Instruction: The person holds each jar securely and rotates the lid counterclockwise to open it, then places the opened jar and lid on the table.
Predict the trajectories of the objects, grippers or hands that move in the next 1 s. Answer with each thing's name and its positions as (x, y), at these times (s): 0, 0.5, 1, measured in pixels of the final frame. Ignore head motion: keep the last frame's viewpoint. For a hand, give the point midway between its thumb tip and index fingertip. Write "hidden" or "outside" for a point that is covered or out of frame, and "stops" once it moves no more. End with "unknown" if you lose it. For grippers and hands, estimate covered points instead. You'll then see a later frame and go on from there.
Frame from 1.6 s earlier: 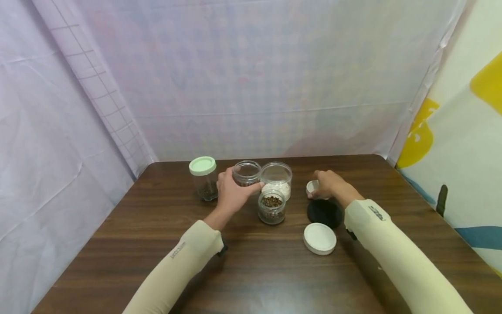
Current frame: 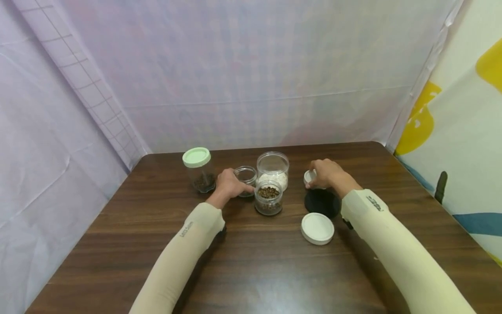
left hand: (245, 180) (244, 180) (240, 171)

